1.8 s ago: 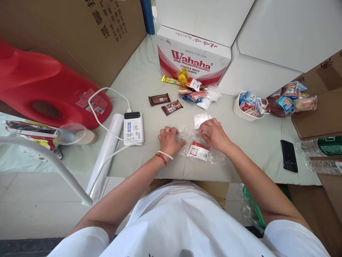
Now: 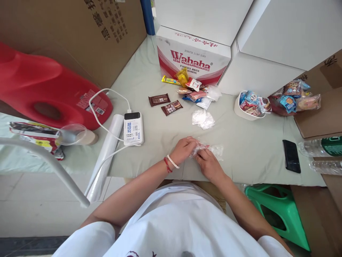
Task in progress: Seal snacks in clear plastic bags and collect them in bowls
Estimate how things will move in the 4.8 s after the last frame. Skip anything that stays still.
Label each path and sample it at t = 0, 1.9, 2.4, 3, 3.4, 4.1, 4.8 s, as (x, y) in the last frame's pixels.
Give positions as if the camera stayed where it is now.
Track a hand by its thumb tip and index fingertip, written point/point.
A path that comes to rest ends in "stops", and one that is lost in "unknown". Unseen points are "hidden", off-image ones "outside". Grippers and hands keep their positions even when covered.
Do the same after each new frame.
red and white snack packet: (201, 148) hidden (258, 98) stops
clear plastic bag: (207, 151) hidden (263, 99) stops
clear plastic bag: (214, 93) (214, 93) (214, 93) (214, 93) (203, 145) (206, 148) (201, 149)
left hand: (195, 143)/(197, 150) (167, 164)/(169, 161) (166, 166)/(168, 163) (162, 167)/(166, 165) (198, 149)/(198, 154) (192, 152)/(191, 152) (189, 154)/(181, 156)

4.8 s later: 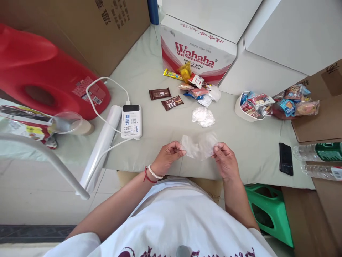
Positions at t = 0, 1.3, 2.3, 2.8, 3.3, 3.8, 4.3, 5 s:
clear plastic bag: (199, 146) (183, 153) (196, 156) (191, 153) (197, 163) (198, 162) (199, 151) (191, 150)
left hand: (188, 151)/(180, 153) (163, 145)/(163, 146) (187, 148)/(184, 152) (179, 152)/(177, 157) (196, 140)/(192, 138) (198, 135)/(195, 138) (179, 121)/(175, 126) (171, 121)/(167, 126)
right hand: (215, 148)/(215, 149) (203, 152)/(197, 151) (216, 162)/(213, 156) (205, 139)/(204, 142) (204, 145)/(202, 145) (206, 148)/(204, 147) (221, 149)/(218, 149) (203, 149)/(201, 149)

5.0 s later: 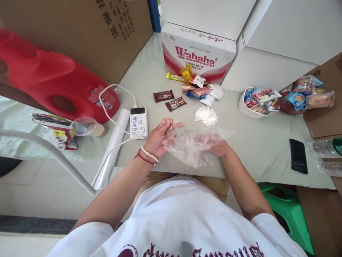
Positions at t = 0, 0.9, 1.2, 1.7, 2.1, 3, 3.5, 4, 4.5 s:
clear plastic bag: (192, 146) (199, 138) (193, 138) (189, 144) (191, 146) (196, 144) stops
pink snack packet: (202, 91) (202, 91) (202, 91) (202, 91) (202, 91) (202, 91) (209, 82) (201, 85) (191, 89)
left hand: (173, 120)/(170, 125) (173, 132)/(176, 137) (181, 129)/(177, 133) (173, 133)/(167, 138) (167, 143)/(161, 134) (174, 149)/(177, 137) (173, 151)/(176, 140) stops
right hand: (206, 146)/(204, 147) (197, 135)/(196, 133) (200, 138)/(199, 138) (215, 155)/(215, 152) (221, 139)/(221, 143) (223, 109)/(221, 108) (210, 83)/(211, 86) (179, 85)/(184, 80) (194, 96)/(197, 92)

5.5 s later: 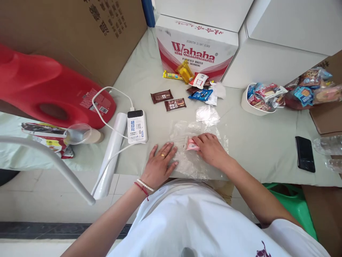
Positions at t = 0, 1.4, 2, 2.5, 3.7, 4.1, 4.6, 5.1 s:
clear plastic bag: (199, 150) (199, 157) (204, 158) (195, 158) (194, 148) (194, 148) (192, 145) (193, 145)
pink snack packet: (192, 144) (195, 152) (194, 155) (193, 160) (191, 155) (191, 155) (187, 150) (194, 154)
left hand: (176, 161)/(178, 148) (176, 171)/(172, 180) (183, 151)/(181, 150) (167, 146)/(166, 149) (166, 154)/(164, 160) (168, 147)/(164, 154) (182, 165)/(191, 157) (187, 159)/(194, 153)
right hand: (199, 150)/(193, 139) (203, 158)/(196, 147) (204, 157)/(195, 148) (204, 162)/(193, 155) (221, 157)/(223, 164) (218, 153)/(213, 149) (193, 158)/(186, 153) (197, 132)/(198, 128)

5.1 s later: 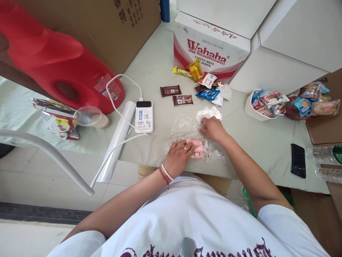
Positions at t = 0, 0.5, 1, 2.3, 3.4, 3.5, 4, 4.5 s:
clear plastic bag: (195, 141) (193, 144) (198, 145) (195, 151) (203, 151) (203, 151) (194, 146) (191, 147)
left hand: (189, 153)/(196, 148) (189, 152)/(194, 150) (187, 158)/(197, 154) (191, 159)/(200, 153) (205, 168)/(208, 152) (204, 167)/(207, 152) (197, 162)/(204, 156) (186, 149)/(186, 149)
right hand: (200, 128)/(202, 125) (202, 146)/(200, 147) (200, 158)/(193, 155) (218, 154)/(211, 150) (215, 154)/(213, 148) (215, 155)/(216, 149) (201, 144)/(199, 145) (192, 156)/(190, 144)

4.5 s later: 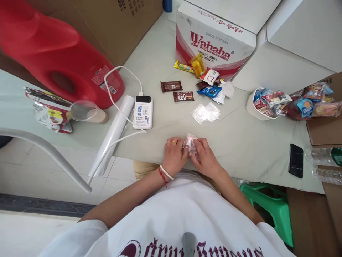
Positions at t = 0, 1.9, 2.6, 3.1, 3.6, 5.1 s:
clear plastic bag: (191, 145) hidden (269, 90) stops
pink snack packet: (191, 146) hidden (269, 90) stops
clear plastic bag: (228, 89) (228, 89) (224, 89) (222, 123) (199, 138) (205, 146)
folded clear plastic bag: hidden hidden (224, 89) (223, 122) (240, 121) (225, 90)
left hand: (186, 147)/(185, 147) (174, 154)/(179, 152) (174, 156)/(180, 152) (196, 143)/(196, 143) (200, 138)/(195, 142) (200, 147)/(195, 147)

